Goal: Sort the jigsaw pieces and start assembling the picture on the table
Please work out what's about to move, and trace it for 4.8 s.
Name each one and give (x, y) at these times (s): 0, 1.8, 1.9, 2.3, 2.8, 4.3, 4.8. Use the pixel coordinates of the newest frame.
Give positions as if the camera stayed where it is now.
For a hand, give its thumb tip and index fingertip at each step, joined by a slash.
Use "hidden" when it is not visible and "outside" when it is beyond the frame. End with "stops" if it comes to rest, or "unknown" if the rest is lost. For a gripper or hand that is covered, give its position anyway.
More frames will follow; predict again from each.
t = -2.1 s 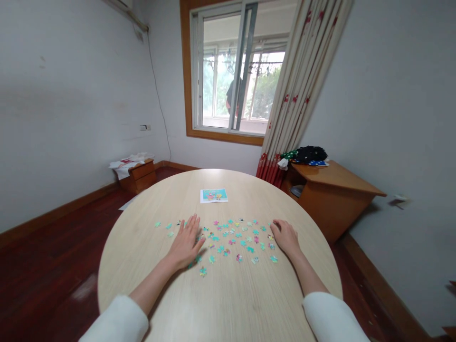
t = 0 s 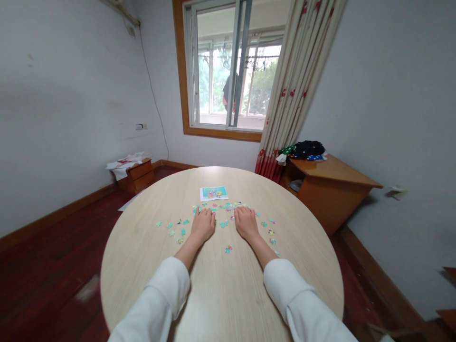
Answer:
green patterned jigsaw piece: hidden hidden hidden (216, 233) (215, 247) stops
right hand: (236, 211)/(234, 214) (231, 237)/(229, 240) (232, 237)/(229, 240) (234, 235)/(231, 238) (238, 234)/(233, 235) (234, 227)/(230, 213) (238, 229)/(230, 222)

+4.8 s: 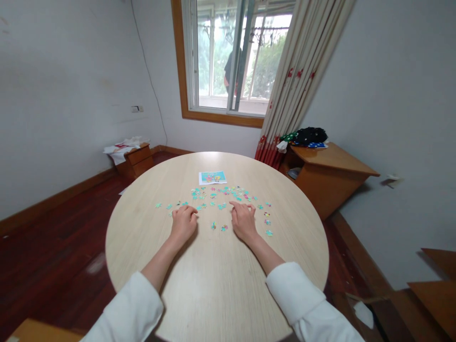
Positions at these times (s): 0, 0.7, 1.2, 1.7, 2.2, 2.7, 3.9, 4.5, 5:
left hand: (192, 214)/(197, 216) (181, 207)/(186, 211) (181, 207)/(186, 210) (182, 207)/(187, 211) (174, 205)/(179, 207) (168, 204)/(173, 205) (153, 205)/(156, 202) (177, 208)/(183, 205) (175, 212)/(180, 210)
right hand: (235, 210)/(228, 204) (209, 196)/(204, 194) (215, 208)/(211, 208) (209, 211)/(206, 212) (214, 222)/(207, 221) (213, 228)/(209, 229) (212, 248)/(208, 235) (211, 249)/(206, 234) (215, 244)/(207, 233)

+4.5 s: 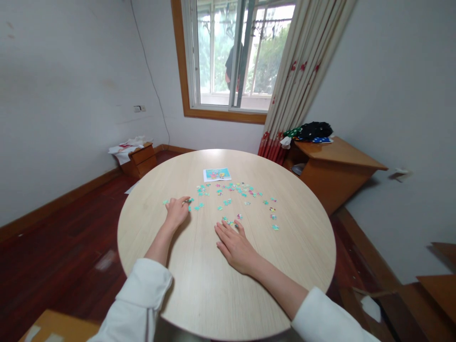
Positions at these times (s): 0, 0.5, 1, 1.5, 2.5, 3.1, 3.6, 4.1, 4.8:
yellow patterned jigsaw piece: (272, 209) (272, 209) (272, 209) (272, 209) hidden (246, 221) hidden hidden hidden
dark-spotted jigsaw piece: (183, 200) (182, 201) (183, 222) (217, 227) stops
left hand: (184, 204)/(190, 201) (182, 209)/(186, 207) (185, 237)/(186, 226) (221, 249)/(221, 240) (215, 219)/(218, 222) (215, 221)/(220, 222) (212, 217)/(216, 218) (210, 213)/(214, 214) (196, 206)/(199, 206)
right hand: (218, 243)/(213, 229) (222, 238)/(214, 228) (227, 231)/(218, 226) (239, 222)/(229, 217) (268, 216)/(266, 210) (249, 218)/(242, 217) (244, 212)/(237, 206) (232, 205)/(229, 202) (235, 210)/(235, 216)

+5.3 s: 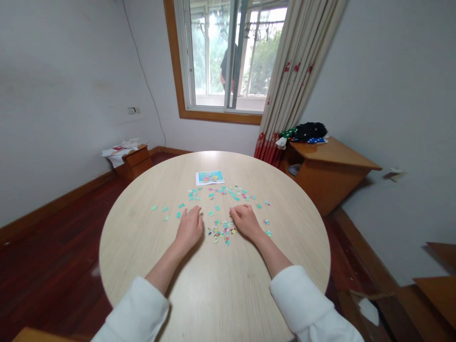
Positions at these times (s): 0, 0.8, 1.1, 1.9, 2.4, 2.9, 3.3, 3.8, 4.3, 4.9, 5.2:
left hand: (198, 216)/(200, 209) (206, 208)/(198, 200) (210, 206)/(205, 198) (202, 204)/(200, 201) (203, 218)/(204, 223) (214, 218)/(218, 218) (213, 213)/(214, 208) (200, 207)/(195, 203) (214, 206)/(215, 203) (213, 211)/(211, 220) (210, 208)/(211, 216)
right hand: (230, 209)/(233, 220) (229, 210)/(230, 221) (228, 209)/(228, 219) (229, 209)/(230, 220) (230, 208)/(231, 219) (230, 207)/(230, 219) (229, 208)/(230, 219) (230, 208)/(230, 218) (233, 206)/(227, 203) (227, 201)/(223, 198) unknown

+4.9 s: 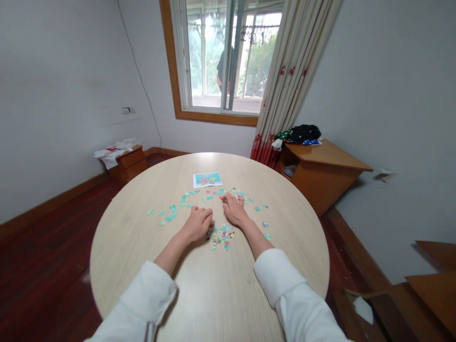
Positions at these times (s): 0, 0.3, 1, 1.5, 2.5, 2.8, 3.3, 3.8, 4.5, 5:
pink jigsaw piece: (208, 191) (208, 191) (208, 191) (208, 191) (212, 197) (211, 198) (215, 205) (215, 216) (214, 221) (214, 221)
left hand: (211, 215)/(210, 225) (209, 212)/(209, 220) (208, 207)/(208, 204) (209, 208)/(210, 203) (204, 201)/(203, 197) (206, 203)/(206, 200) (208, 209)/(209, 215) (202, 217)/(201, 224) (194, 212)/(195, 219) (195, 212)/(196, 219)

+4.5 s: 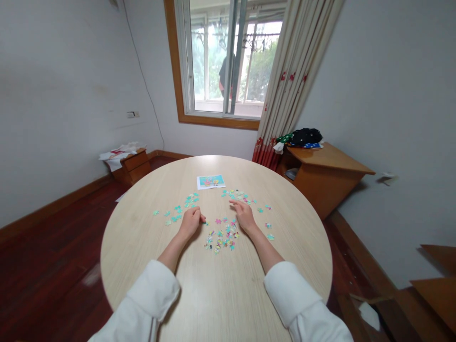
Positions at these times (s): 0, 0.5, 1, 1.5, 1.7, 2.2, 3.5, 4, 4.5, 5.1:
left hand: (199, 212)/(200, 219) (200, 213)/(201, 219) (200, 213)/(201, 220) (200, 213)/(201, 219) (200, 213)/(201, 219) (201, 213)/(202, 220) (199, 209)/(199, 214) (202, 200)/(209, 202) (203, 203)/(216, 207) (203, 201)/(211, 206)
right hand: (236, 205)/(227, 202) (233, 202)/(231, 194) (231, 198)/(230, 193) (228, 197)/(226, 203) (227, 200)/(224, 206) (231, 196)/(228, 196) (226, 199)/(225, 204) (221, 204)/(221, 210) (220, 213)/(221, 214) (225, 204)/(226, 206)

